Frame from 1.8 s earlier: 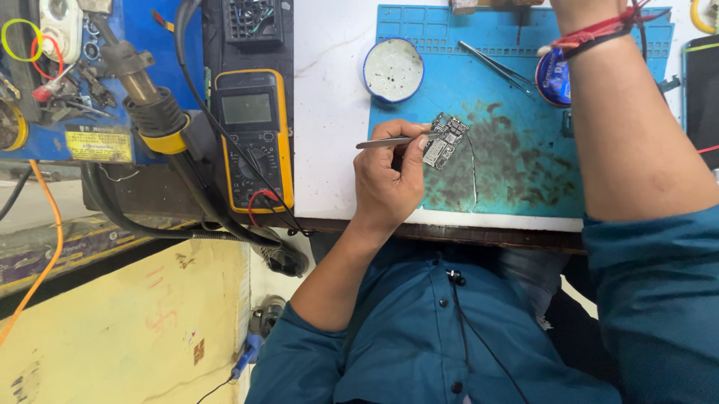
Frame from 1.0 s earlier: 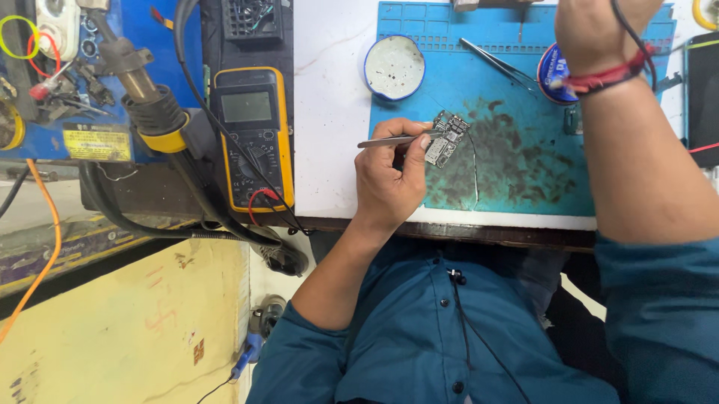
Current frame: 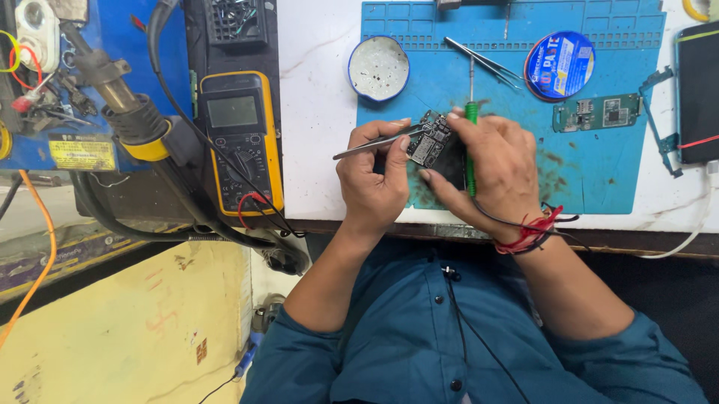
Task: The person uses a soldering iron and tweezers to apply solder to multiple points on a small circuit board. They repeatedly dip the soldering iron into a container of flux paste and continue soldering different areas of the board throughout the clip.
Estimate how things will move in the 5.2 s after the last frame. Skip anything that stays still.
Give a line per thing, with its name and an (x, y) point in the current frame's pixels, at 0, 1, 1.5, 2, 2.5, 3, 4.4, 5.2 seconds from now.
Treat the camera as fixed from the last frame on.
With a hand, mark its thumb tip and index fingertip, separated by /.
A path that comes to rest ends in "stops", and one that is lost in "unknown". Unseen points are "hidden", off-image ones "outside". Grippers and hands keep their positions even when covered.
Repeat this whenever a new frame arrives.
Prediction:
green-handled soldering iron: (472, 126) (515, 169) (501, 184) stops
left hand: (404, 139)/(395, 127) (411, 141)/(407, 134) stops
right hand: (431, 174)/(453, 118) (501, 159)/(503, 144) (482, 174)/(489, 169) stops

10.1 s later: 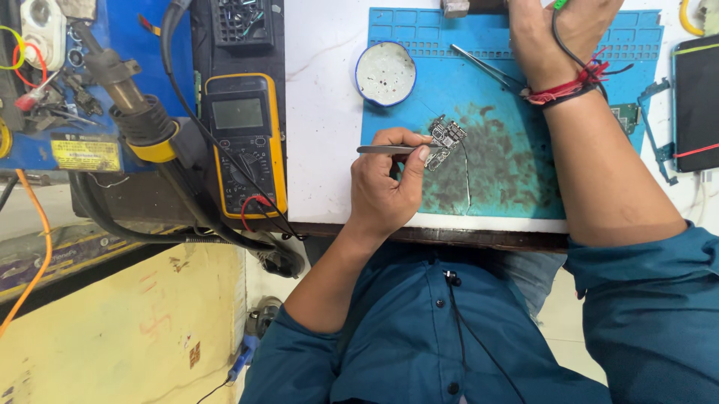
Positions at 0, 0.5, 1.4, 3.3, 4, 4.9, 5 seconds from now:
green-handled soldering iron: hidden (589, 19) (482, 130) (495, 47) (534, 128) (525, 187) (521, 190)
dark metal tweezers: (395, 149) (397, 150) (378, 150) (400, 149) stops
left hand: (424, 148)/(416, 139) (425, 148)/(417, 140) (407, 145)/(396, 135) (428, 147)/(420, 138) stops

